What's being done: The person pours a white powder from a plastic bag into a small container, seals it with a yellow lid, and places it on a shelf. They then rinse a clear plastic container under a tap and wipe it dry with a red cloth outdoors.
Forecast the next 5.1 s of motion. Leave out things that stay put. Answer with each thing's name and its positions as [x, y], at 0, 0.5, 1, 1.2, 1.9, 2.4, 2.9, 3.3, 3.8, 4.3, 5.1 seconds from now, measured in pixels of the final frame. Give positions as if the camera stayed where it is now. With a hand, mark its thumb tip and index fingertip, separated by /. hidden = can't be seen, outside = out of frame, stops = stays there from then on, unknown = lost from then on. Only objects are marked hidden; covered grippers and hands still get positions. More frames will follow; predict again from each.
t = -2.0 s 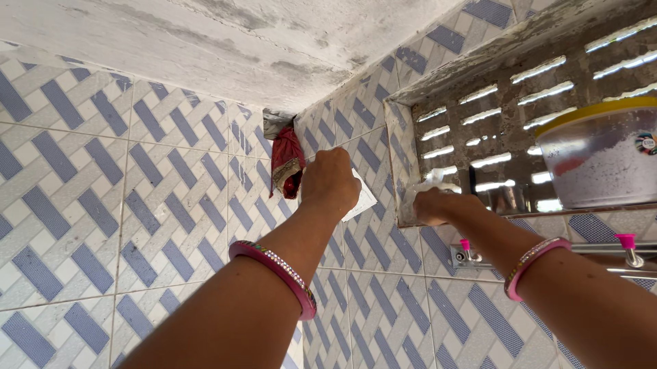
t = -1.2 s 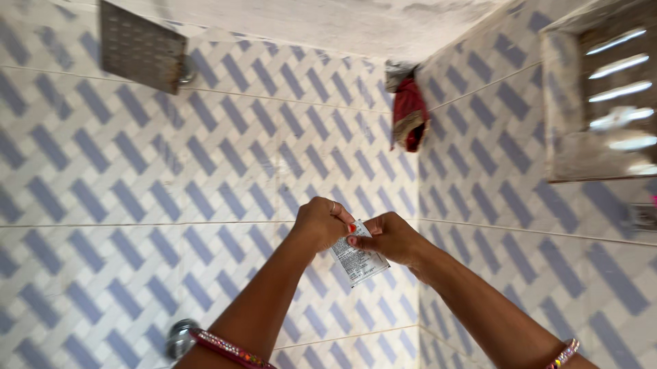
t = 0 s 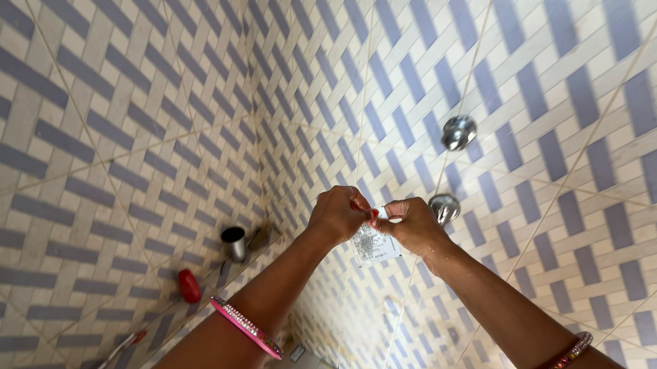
white printed sachet: [375, 240] [357, 256] [324, 278] [309, 293] [286, 348] [289, 367] outside outside outside outside outside
left hand: [371, 216]/[365, 214] [348, 234]/[348, 237] [328, 258]/[325, 260] [317, 272]/[317, 275] [298, 322]/[301, 323] [293, 345]/[297, 344] [290, 363]/[292, 364] outside outside outside outside
right hand: [369, 223]/[373, 221] [353, 239]/[360, 249] [324, 266]/[329, 266] [307, 283]/[315, 282] [291, 339]/[294, 336] [298, 361]/outside outside outside outside outside outside

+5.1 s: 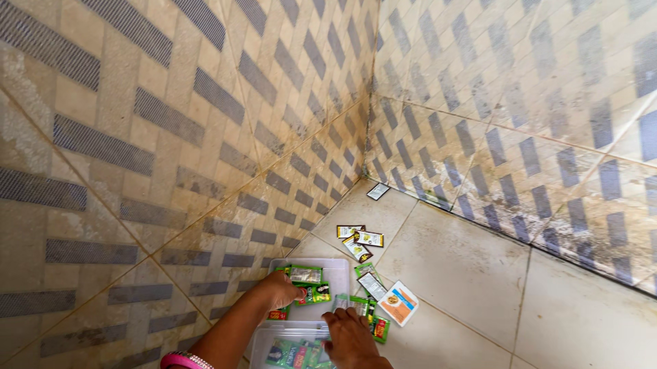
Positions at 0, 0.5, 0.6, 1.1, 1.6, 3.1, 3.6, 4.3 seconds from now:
clear plastic container with hinged lid: [305, 313] [301, 319] [296, 326] [311, 310] [335, 301] outside outside outside
bunch of green sachets: [306, 284] [306, 288] [306, 292] [286, 366] [286, 366] hidden hidden hidden
left hand: [305, 298]/[296, 295] [306, 299]/[295, 296] [306, 291]/[292, 286] [295, 249]/[279, 250] [293, 212]/[276, 213] outside/[632, 221] outside outside
right hand: [327, 346]/[326, 317] [337, 330]/[330, 317] [331, 319]/[327, 308] [349, 290]/[348, 300] [375, 284]/[372, 294] outside outside outside

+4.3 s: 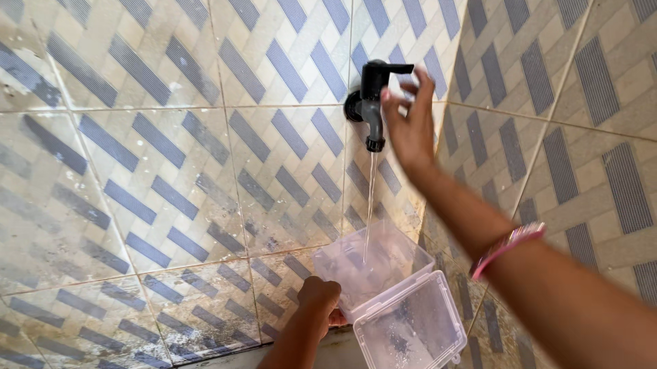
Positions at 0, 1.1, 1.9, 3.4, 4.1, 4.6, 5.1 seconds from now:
clear plastic container with hinged lid: [382, 287] [380, 311] [371, 330] [385, 306] [386, 296] [370, 317] [354, 302]
black tap handle: [385, 71] [371, 81] stops
left hand: [336, 289]/[335, 290] [335, 301]/[332, 292] [362, 258]/[345, 256] [356, 239]/[357, 267] [341, 276]/[338, 281] [341, 285]/[340, 278] [308, 286]/[312, 280]
right hand: [385, 95]/[411, 75] [356, 218]/[370, 217] [355, 277]/[350, 277] [410, 259]/[407, 264] [391, 266]/[407, 279] [357, 206]/[344, 200] [344, 200]/[363, 205]

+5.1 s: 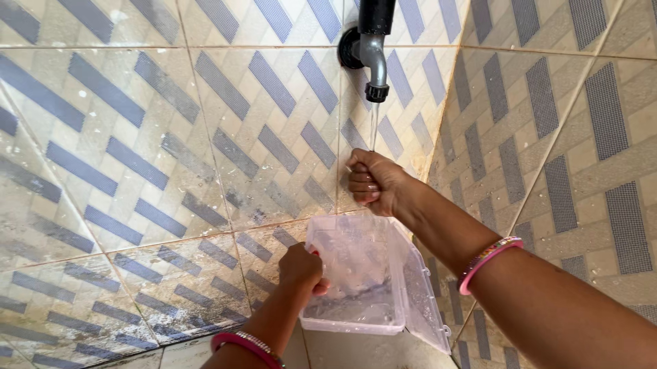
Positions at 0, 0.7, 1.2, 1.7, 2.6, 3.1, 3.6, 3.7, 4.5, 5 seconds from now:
clear plastic container with hinged lid: [361, 277] [319, 267] [313, 252] [315, 259] [332, 299] [391, 243] [387, 191] [386, 187] [259, 258] [124, 366]
black tap handle: [377, 10] [377, 10] [377, 10] [377, 10] [377, 10] [374, 1] [377, 7] [375, 8] [395, 0] [395, 0]
left hand: [310, 260]/[315, 253] [268, 259]/[273, 260] [257, 260]/[261, 257] [242, 273]/[245, 273] [283, 296]/[286, 296] [341, 243]/[343, 244] [342, 194]/[348, 196] [340, 190]/[348, 191] [214, 262]/[221, 259] outside
right hand: [349, 162]/[371, 168] [368, 202]/[359, 204] [380, 239]/[379, 240] [397, 210]/[393, 208] [403, 176]/[388, 168] outside [387, 9]/outside [384, 18]/outside [253, 287]/[254, 239] outside

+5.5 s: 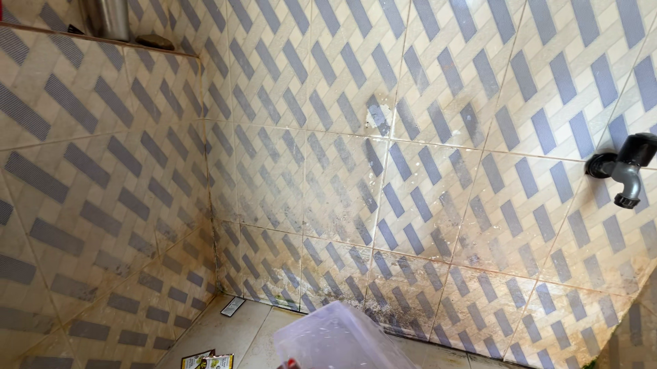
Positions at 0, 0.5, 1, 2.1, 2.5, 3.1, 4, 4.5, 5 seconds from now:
clear plastic container with hinged lid: [334, 343] [344, 318] [327, 336] [367, 310] [357, 329] [396, 270] [387, 200] [417, 127] [560, 36]
left hand: [310, 345]/[298, 334] [306, 352]/[299, 331] [307, 357]/[299, 343] [305, 315]/[309, 317] [299, 327]/[308, 335] [340, 296]/[350, 303] [318, 220]/[325, 224] [319, 150]/[326, 162] [430, 45]/[422, 59]
right hand: outside/[311, 351] outside outside [373, 357]/[351, 350] [374, 343]/[360, 343] [435, 235]/[423, 230] [454, 158]/[441, 154] [524, 57]/[502, 52] outside

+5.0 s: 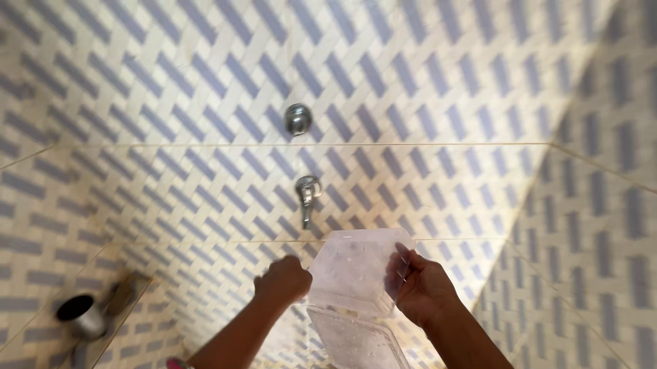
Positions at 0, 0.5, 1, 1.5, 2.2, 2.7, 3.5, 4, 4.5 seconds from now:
clear plastic container with hinged lid: [357, 287] outside outside hidden hidden hidden hidden hidden hidden
left hand: [299, 277]/[297, 274] [592, 347]/[552, 333] outside unknown
right hand: [414, 252]/[401, 246] outside/[607, 354] outside unknown

